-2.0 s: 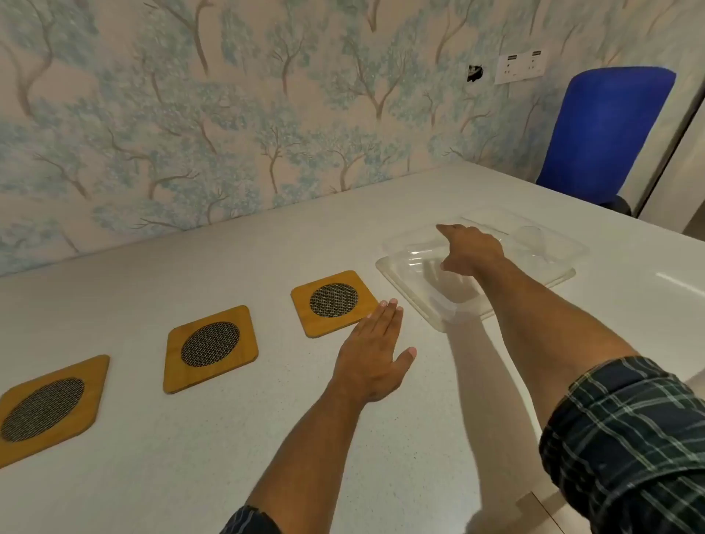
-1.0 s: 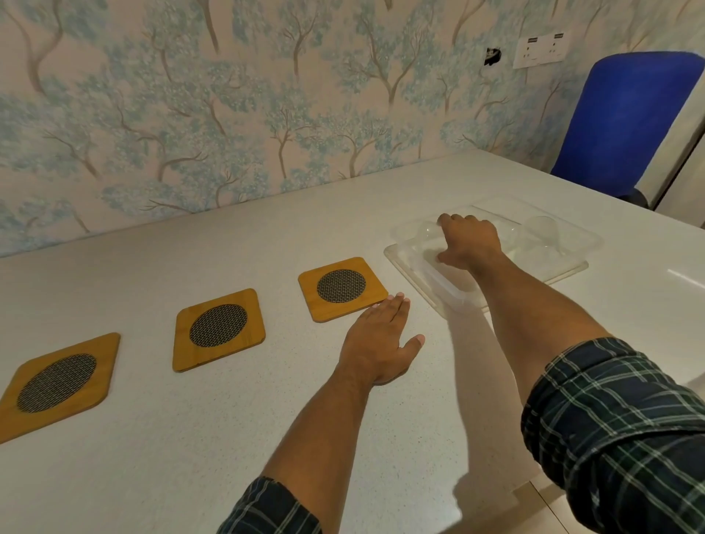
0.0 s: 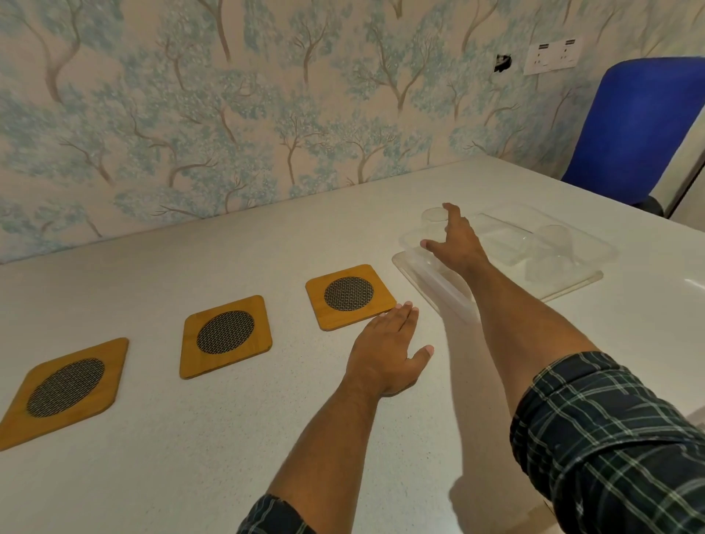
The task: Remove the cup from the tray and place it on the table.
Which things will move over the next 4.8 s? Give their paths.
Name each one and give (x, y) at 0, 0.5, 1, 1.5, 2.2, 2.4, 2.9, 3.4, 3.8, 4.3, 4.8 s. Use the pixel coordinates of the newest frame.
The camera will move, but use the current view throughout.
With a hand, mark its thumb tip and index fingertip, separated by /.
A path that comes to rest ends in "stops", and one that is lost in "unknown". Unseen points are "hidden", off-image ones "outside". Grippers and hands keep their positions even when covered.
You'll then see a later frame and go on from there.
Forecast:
clear plastic cup: (507, 240) (507, 240) (507, 240) (508, 240) (497, 224) (488, 220) (474, 227) stops
clear plastic cup: (550, 251) (550, 251) (550, 251) (550, 251) (550, 251) (550, 251) (550, 251) (550, 251) (551, 261) (545, 242) (522, 219)
right hand: (422, 243)/(445, 207) (416, 247)/(445, 202) (488, 209)/(502, 208) (500, 251)/(516, 229) (476, 233)/(502, 205) (472, 224)/(501, 195) (465, 223)/(481, 202) (518, 233)/(542, 208) (527, 262)/(548, 244) (516, 243)/(547, 224) (511, 215)/(540, 189)

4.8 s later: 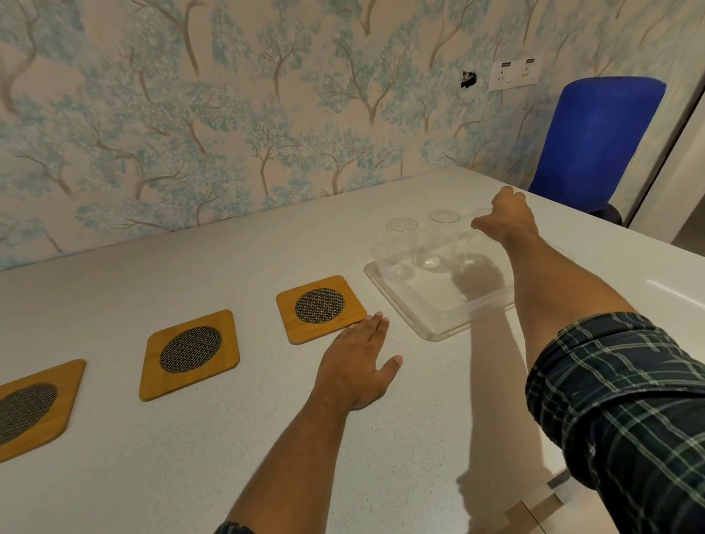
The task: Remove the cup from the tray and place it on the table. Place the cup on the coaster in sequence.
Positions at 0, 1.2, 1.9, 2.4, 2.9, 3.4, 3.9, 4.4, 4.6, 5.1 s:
clear plastic cup: (401, 249) (401, 249) (401, 249) (401, 249) (401, 249) (401, 249) (401, 249) (402, 248) (402, 249) (381, 229)
left hand: (396, 355)/(383, 315) (397, 355)/(383, 315) (397, 355)/(383, 315) (397, 355)/(382, 315) (397, 356)/(381, 319) (363, 367)/(351, 334) (318, 373)/(283, 338) (320, 377)/(282, 344) (321, 378)/(282, 344) (311, 392)/(282, 354)
right hand: (476, 225)/(502, 200) (493, 229)/(490, 215) (490, 252)/(485, 204) (488, 227)/(485, 217) (435, 228)/(449, 236) (404, 232)/(416, 210) (398, 253)/(403, 219) (391, 250)/(411, 226) (392, 250)/(412, 224) (360, 219)/(383, 189)

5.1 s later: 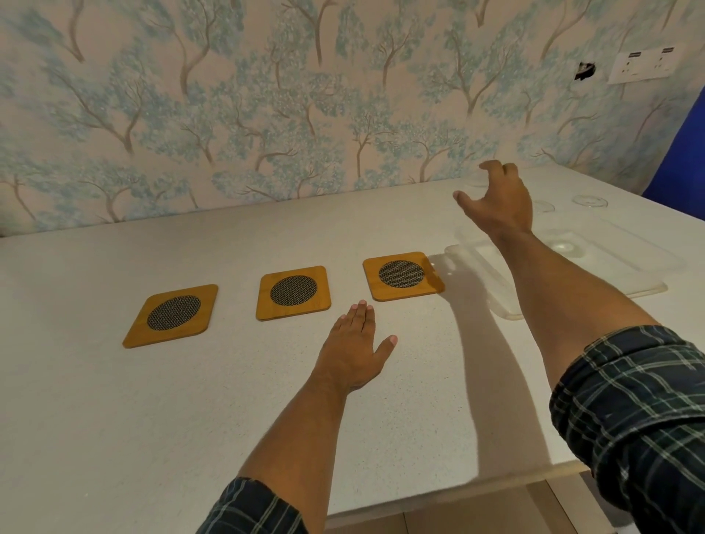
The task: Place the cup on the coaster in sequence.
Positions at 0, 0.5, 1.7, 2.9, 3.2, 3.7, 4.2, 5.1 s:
clear plastic cup: (474, 207) (407, 245) (404, 250) stops
clear plastic cup: (535, 222) (535, 222) (535, 222) (531, 227) (532, 227) (533, 234) (511, 209) (325, 260)
left hand: (390, 338)/(367, 305) (390, 339)/(366, 308) (393, 336)/(383, 305) (481, 335)/(470, 300) (481, 335)/(471, 300) (481, 335)/(471, 300) (466, 331)/(457, 304) (349, 341)/(340, 313)
right hand: (454, 196)/(480, 171) (393, 239)/(412, 214) (413, 226)/(428, 210) (523, 223)/(543, 213) (532, 229)/(545, 205) (518, 236)/(547, 211) (489, 206)/(518, 182) (309, 258)/(318, 224)

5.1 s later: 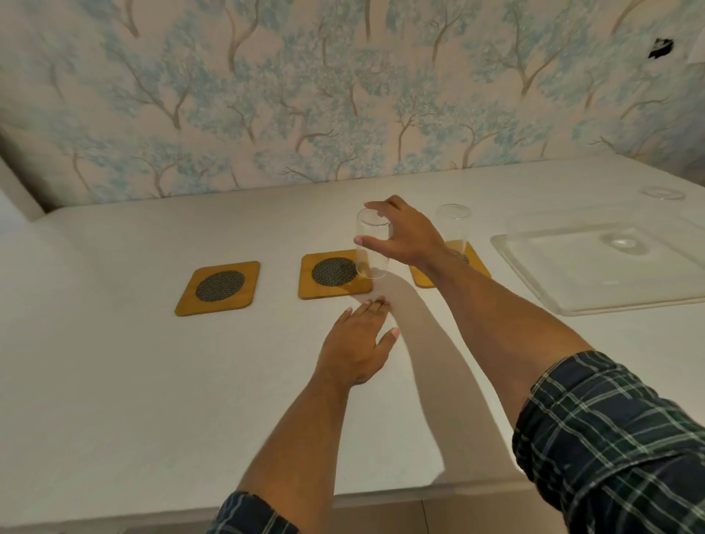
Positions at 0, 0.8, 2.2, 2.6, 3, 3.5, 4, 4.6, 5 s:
clear plastic cup: (373, 242) (334, 248) stops
clear plastic cup: (643, 219) (643, 219) (643, 219) (643, 219) (641, 218) (635, 218) (628, 225) (527, 209) (412, 229)
left hand: (392, 325)/(383, 297) (364, 330)/(343, 299) (528, 325)/(509, 284) (552, 317)/(525, 279) (556, 318)/(533, 278) (556, 318)/(533, 279) (553, 316)/(531, 282) (481, 312)/(464, 281) (396, 316)/(377, 283)
right hand: (357, 239)/(367, 205) (318, 242)/(328, 209) (541, 227)/(543, 217) (635, 225)/(672, 205) (632, 212)/(682, 182) (624, 210)/(664, 195) (611, 225)/(656, 202) (515, 209)/(545, 172) (397, 228)/(412, 186)

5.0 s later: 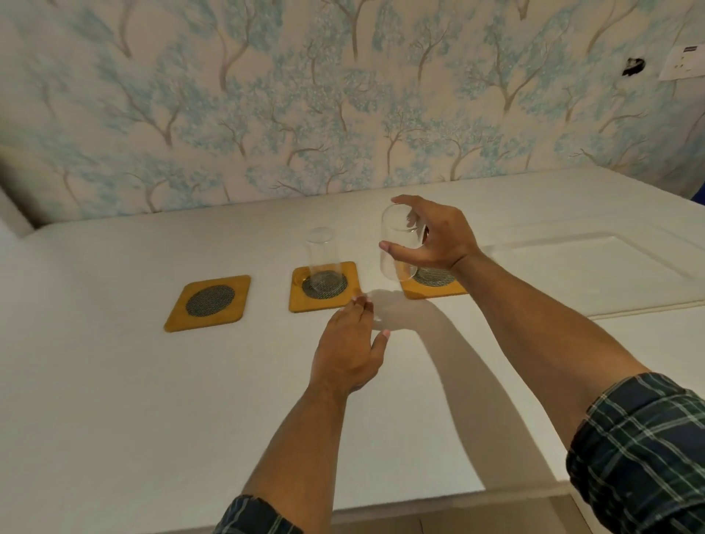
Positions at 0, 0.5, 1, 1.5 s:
clear plastic cup: (401, 241) (265, 268) (199, 271) (196, 277)
left hand: (386, 328)/(367, 295) (287, 344)/(254, 315) (249, 348)/(218, 324) (248, 348)/(218, 324)
right hand: (384, 242)/(398, 201) (246, 277)/(257, 231) (179, 274)/(198, 232) (175, 278)/(198, 238)

